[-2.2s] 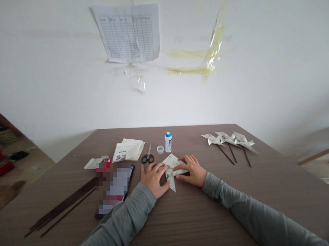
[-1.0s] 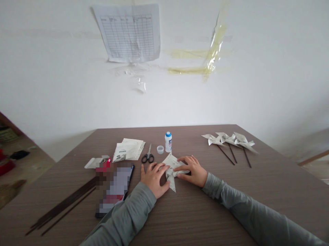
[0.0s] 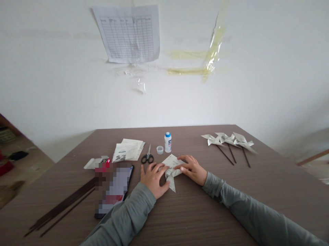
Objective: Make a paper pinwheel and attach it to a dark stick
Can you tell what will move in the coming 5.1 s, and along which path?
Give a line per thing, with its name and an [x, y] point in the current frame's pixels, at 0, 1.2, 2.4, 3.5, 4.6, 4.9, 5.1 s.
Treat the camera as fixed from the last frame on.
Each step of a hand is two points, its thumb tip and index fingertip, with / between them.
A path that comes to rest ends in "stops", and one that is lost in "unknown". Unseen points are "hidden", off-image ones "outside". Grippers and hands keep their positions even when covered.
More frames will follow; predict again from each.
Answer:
left hand: [165, 182]/[169, 168] [165, 182]/[169, 167] [158, 173]/[162, 162] [164, 179]/[170, 170] [163, 184]/[162, 168] [164, 183]/[159, 166] [163, 183]/[159, 166]
right hand: [175, 168]/[173, 170] [174, 172]/[173, 170] [180, 176]/[174, 174] [179, 176]/[172, 170] [180, 154]/[174, 151] [172, 148]/[165, 145] [170, 150]/[161, 144]

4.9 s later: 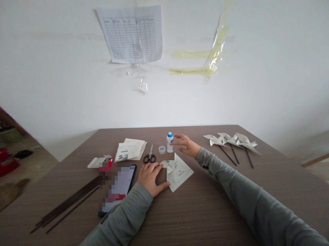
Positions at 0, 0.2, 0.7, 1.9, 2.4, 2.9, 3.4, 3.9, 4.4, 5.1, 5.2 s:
white glue bottle with blue top: [170, 142] [170, 143] [181, 141] [189, 147] [181, 155] [179, 157] [178, 158] [178, 158] [189, 148] stops
right hand: [175, 148]/[168, 145] [174, 149]/[164, 144] [185, 145]/[175, 142] [183, 151]/[185, 151] [174, 161]/[177, 158] [173, 163]/[176, 159] [172, 164]/[174, 160] [172, 163]/[174, 160] [183, 151]/[182, 150] [185, 148]/[184, 142] [185, 146]/[185, 142]

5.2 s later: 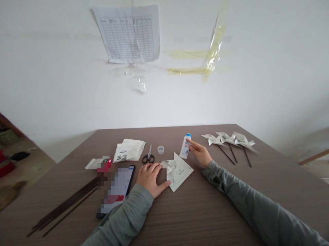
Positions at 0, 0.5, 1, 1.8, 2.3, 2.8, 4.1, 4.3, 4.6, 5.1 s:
white glue bottle with blue top: [186, 146] [186, 146] [184, 146] [179, 142] [167, 142] stops
left hand: [168, 181]/[163, 167] [167, 182]/[162, 167] [167, 182]/[163, 167] [165, 182]/[162, 167] [162, 182]/[159, 167] [162, 182]/[159, 168] [169, 180]/[165, 169] stops
right hand: [184, 146]/[183, 142] [185, 148]/[181, 147] [183, 150]/[185, 152] [174, 147]/[177, 141] [164, 147]/[166, 141] [172, 150]/[171, 140] [180, 180]/[175, 179] [183, 178]/[175, 179] [182, 176]/[176, 179] [181, 172]/[178, 170]

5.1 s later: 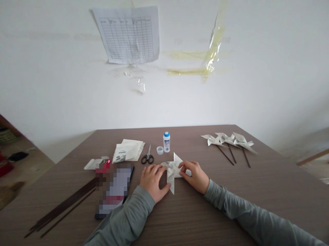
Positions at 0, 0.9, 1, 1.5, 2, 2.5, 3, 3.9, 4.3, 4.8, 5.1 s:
left hand: [166, 184]/[166, 168] [169, 180]/[169, 170] [169, 180]/[169, 169] [167, 181]/[169, 170] [167, 182]/[170, 169] [167, 182]/[171, 171] stops

